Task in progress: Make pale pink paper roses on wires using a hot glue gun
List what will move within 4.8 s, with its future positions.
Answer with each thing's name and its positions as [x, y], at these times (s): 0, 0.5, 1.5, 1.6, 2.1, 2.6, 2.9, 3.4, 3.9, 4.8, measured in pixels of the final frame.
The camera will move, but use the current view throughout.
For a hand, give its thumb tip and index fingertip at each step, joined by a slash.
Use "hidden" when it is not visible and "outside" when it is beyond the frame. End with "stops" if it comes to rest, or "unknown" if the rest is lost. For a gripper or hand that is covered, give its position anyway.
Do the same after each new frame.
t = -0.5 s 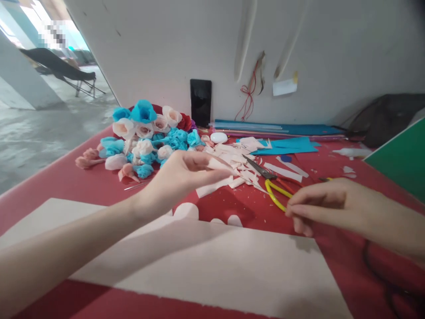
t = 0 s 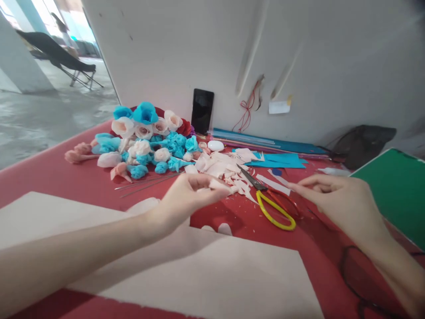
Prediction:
pale pink paper rosebud on a wire: [220, 186] [237, 220] [307, 162] [312, 165] [301, 158] [287, 172] [273, 178] [277, 180] [276, 176] [279, 172]
left hand: [231, 190]/[228, 198] [247, 229]/[245, 235] [262, 218]/[266, 191] [283, 226]/[285, 206] [226, 164]/[224, 178] [228, 205]/[230, 197] [224, 209]/[238, 197] [253, 203]/[250, 216] [247, 184]/[229, 202] [234, 153]/[253, 171]
right hand: [288, 187]/[297, 194] [286, 209]/[271, 184] [298, 177]/[301, 188] [303, 182]/[308, 201] [301, 171]/[298, 178] [296, 183]/[284, 196] [282, 191]/[272, 204] [288, 194]/[277, 210] [285, 189]/[276, 206] [289, 184]/[277, 198]

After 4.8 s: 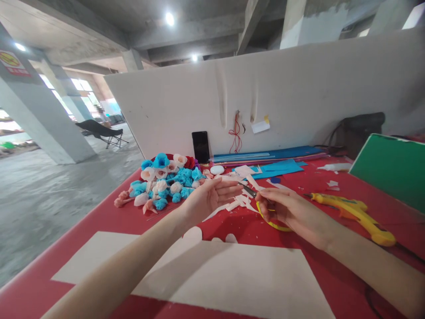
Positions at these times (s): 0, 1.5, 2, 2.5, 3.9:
pale pink paper rosebud on a wire: [253, 183] [255, 184] [255, 194] [258, 204] [234, 255]
right hand: [261, 190]/[258, 202] [260, 198]/[256, 210] [259, 204]/[258, 221] [263, 218]/[255, 223] [244, 264]/[250, 284]

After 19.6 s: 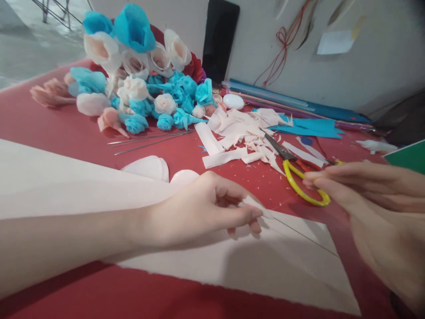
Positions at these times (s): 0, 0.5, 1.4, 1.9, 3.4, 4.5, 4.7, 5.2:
left hand: [262, 211]/[267, 233] [261, 213]/[266, 235] [259, 211]/[268, 229] [262, 211]/[270, 229] [260, 212]/[271, 227] [258, 214]/[268, 232] [260, 212]/[270, 230] [260, 213]/[275, 226]

